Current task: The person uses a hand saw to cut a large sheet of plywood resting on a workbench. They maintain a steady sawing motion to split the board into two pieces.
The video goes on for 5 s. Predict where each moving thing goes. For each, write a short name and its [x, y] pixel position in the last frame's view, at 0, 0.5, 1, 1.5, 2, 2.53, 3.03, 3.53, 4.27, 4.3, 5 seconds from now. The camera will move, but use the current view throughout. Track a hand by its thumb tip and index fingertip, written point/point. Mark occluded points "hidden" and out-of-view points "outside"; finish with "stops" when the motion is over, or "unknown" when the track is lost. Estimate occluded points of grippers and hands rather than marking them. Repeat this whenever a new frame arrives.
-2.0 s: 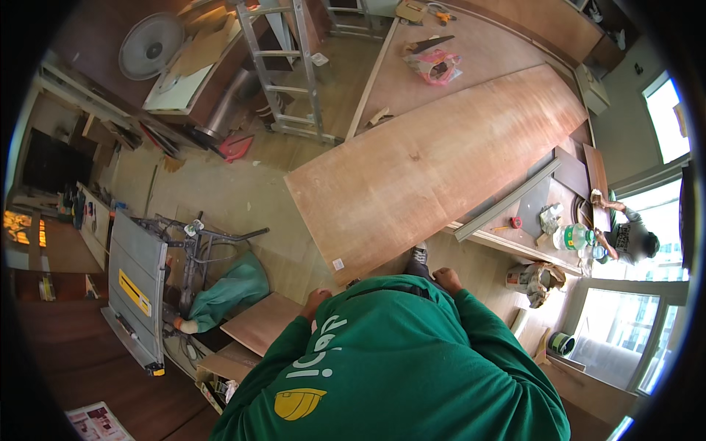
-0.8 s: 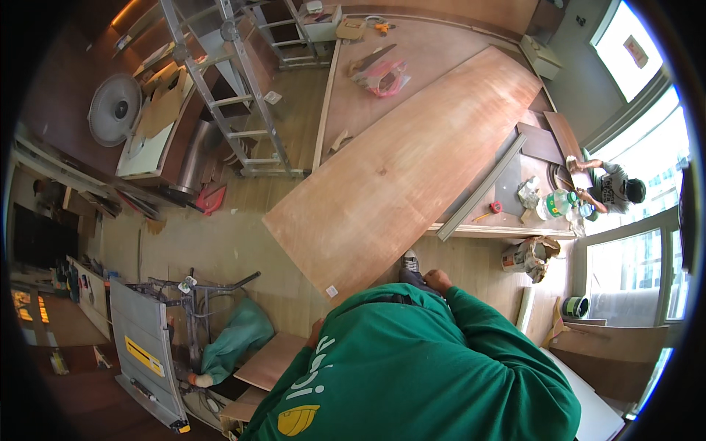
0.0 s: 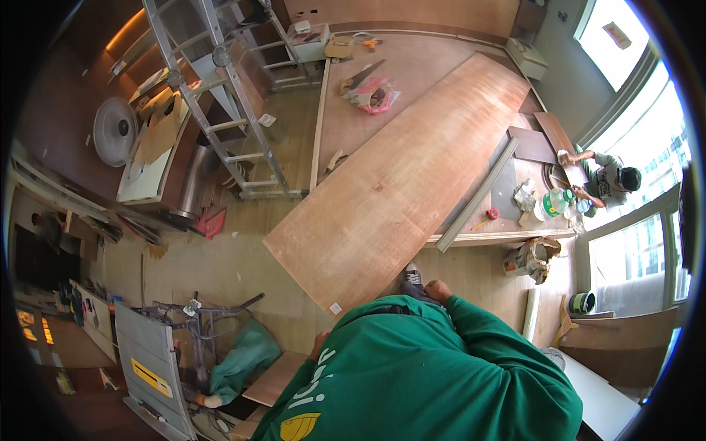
left hand: [336, 331]/[337, 331] [336, 328]/[337, 327] [337, 328]/[337, 327] [338, 331]/[338, 328] [340, 338]/[339, 335] [307, 329]/[307, 328] [280, 323]/[282, 321] [251, 297]/[253, 296] [220, 241]/[223, 245] [221, 238]/[223, 240] [216, 82]/[219, 74]
right hand: [423, 288]/[424, 289] [424, 288]/[425, 289] [423, 288]/[425, 289] [422, 289]/[424, 289] [423, 298]/[424, 298] [422, 320]/[422, 322] [376, 290]/[376, 293] [328, 315]/[331, 317] [311, 244]/[312, 248] [310, 239]/[311, 244] [264, 222]/[266, 227]

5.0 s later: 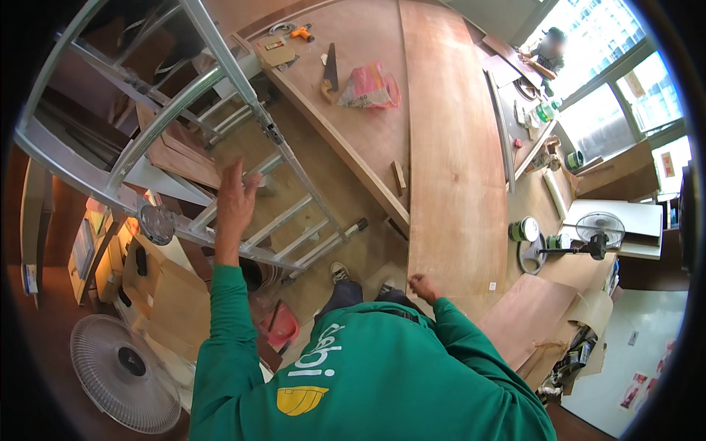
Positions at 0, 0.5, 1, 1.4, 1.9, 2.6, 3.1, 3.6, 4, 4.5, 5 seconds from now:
hand saw with wooden handle: [330, 73] [330, 73] [330, 73] [330, 75] [328, 74] [428, 156] [503, 245] [533, 301] [546, 308] [569, 276] [559, 257]
large plywood sheet: [457, 160] [457, 160] [457, 160] [457, 160] [457, 160] [457, 160] [457, 160] [457, 160] [457, 160] [457, 160] [456, 177]
left hand: [258, 175]/[243, 158] [264, 159]/[261, 163] [251, 186]/[243, 184] [249, 177]/[240, 200] [250, 170]/[245, 193] [254, 177]/[245, 177] [258, 160]/[246, 178] [252, 156]/[243, 167] [245, 158]/[234, 162] [415, 304]/[404, 292] [451, 289]/[448, 294]
right hand: [408, 281]/[407, 284] [409, 290]/[408, 295] [360, 173]/[366, 178] [328, 111]/[338, 106] [327, 101]/[331, 100] [419, 173]/[422, 182] [474, 273]/[470, 285] [498, 323]/[492, 330] [510, 326]/[504, 334] [546, 301]/[543, 309] [548, 292]/[547, 299]

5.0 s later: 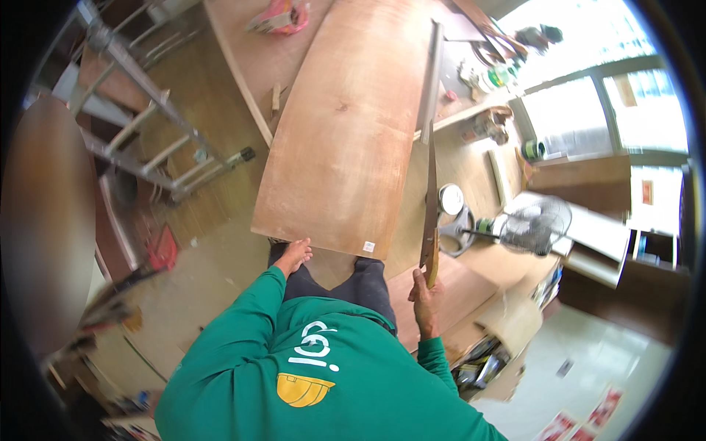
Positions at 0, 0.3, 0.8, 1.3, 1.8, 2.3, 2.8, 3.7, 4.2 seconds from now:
hand saw with wooden handle: [431, 215] [427, 208] [447, 200] [408, 142] [414, 172] [402, 186] [375, 206] [320, 206] [314, 201]
large plywood sheet: [351, 110] [341, 108] [358, 97] [344, 107] [349, 128] [347, 171] [347, 181] stops
left hand: [308, 237]/[309, 242] [329, 246]/[332, 258] [342, 234]/[351, 243] [336, 246]/[347, 242] [334, 272]/[341, 268] [325, 339]/[329, 329] [323, 344]/[330, 339] [265, 211]/[256, 212] [261, 192]/[258, 198]
right hand: [418, 270]/[417, 281] [443, 252]/[448, 257] [470, 241]/[479, 252] [445, 170]/[457, 173] [452, 197]/[459, 198] [443, 213]/[452, 212] [419, 227]/[428, 224] [361, 207]/[362, 201] [356, 210]/[347, 196]

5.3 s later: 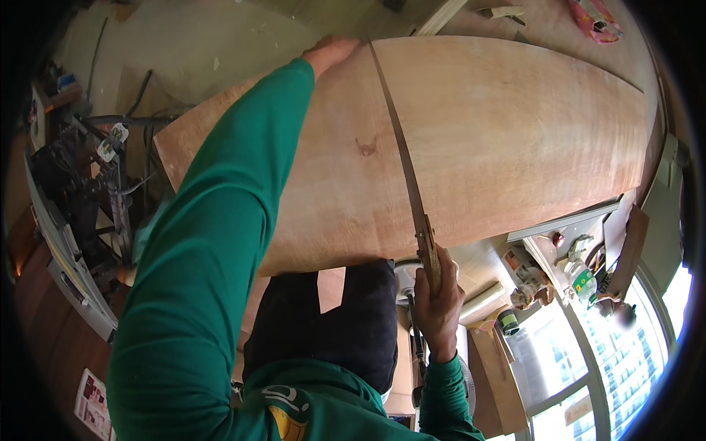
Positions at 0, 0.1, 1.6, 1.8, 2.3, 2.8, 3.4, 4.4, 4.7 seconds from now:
hand saw with wooden handle: [408, 171] [409, 173] [387, 82] [374, 62] [406, 165] [381, 90] [378, 76] [386, 101] [383, 112]
left hand: [361, 41]/[353, 44] [362, 40]/[355, 43] [368, 43]/[352, 47] [325, 54]/[309, 49] [255, 92]/[235, 79] stops
right hand: [421, 272]/[439, 245] [421, 267]/[439, 241] [393, 132]/[404, 114] [387, 95]/[397, 79] [424, 249]/[436, 229] [399, 151]/[410, 140] [393, 127]/[403, 119] [406, 157]/[414, 144] [406, 168]/[414, 152]

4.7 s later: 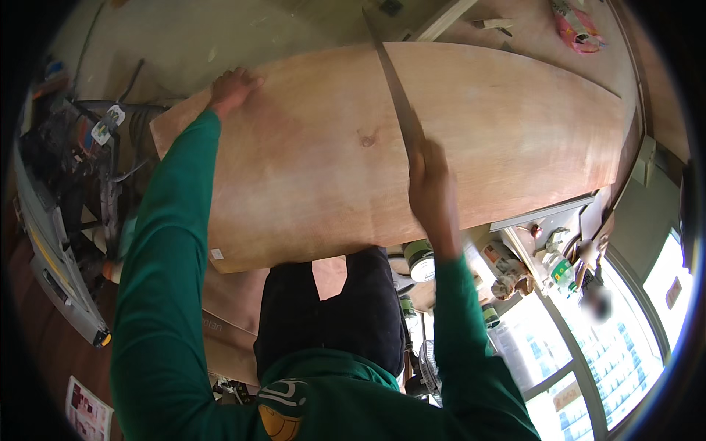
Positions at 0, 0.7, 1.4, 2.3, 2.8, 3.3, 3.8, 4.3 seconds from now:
hand saw with wooden handle: [400, 105] [418, 149] [417, 149] [397, 59] [402, 81] [404, 101] [418, 149] [418, 154]
right hand: [419, 155]/[425, 142] [433, 218]/[443, 201] [437, 225]/[445, 206] [406, 98]/[412, 93] [409, 116]/[416, 109] [417, 146]/[424, 137] [439, 230]/[446, 215] [439, 236]/[446, 219]

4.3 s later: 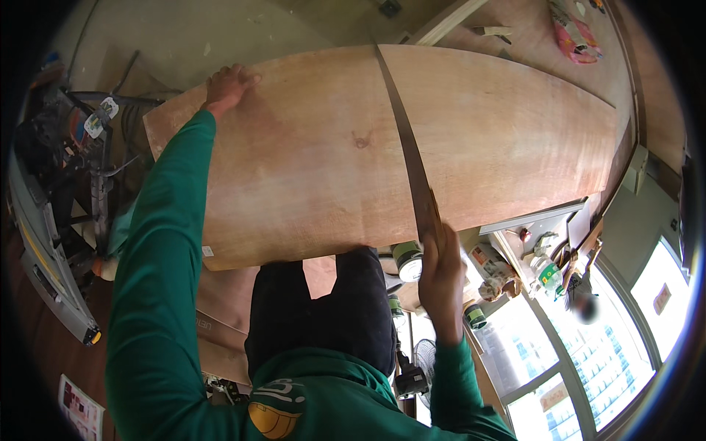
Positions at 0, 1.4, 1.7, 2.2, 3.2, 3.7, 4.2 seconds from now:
hand saw with wooden handle: [413, 158] [393, 89] [410, 148] [397, 116] [393, 77] [396, 103] [405, 149]
right hand: [431, 238]/[438, 222] [403, 129]/[408, 124] [426, 214]/[432, 199] [411, 165]/[416, 155] [399, 115]/[406, 111] [405, 149]/[411, 142] [422, 215]/[428, 204]

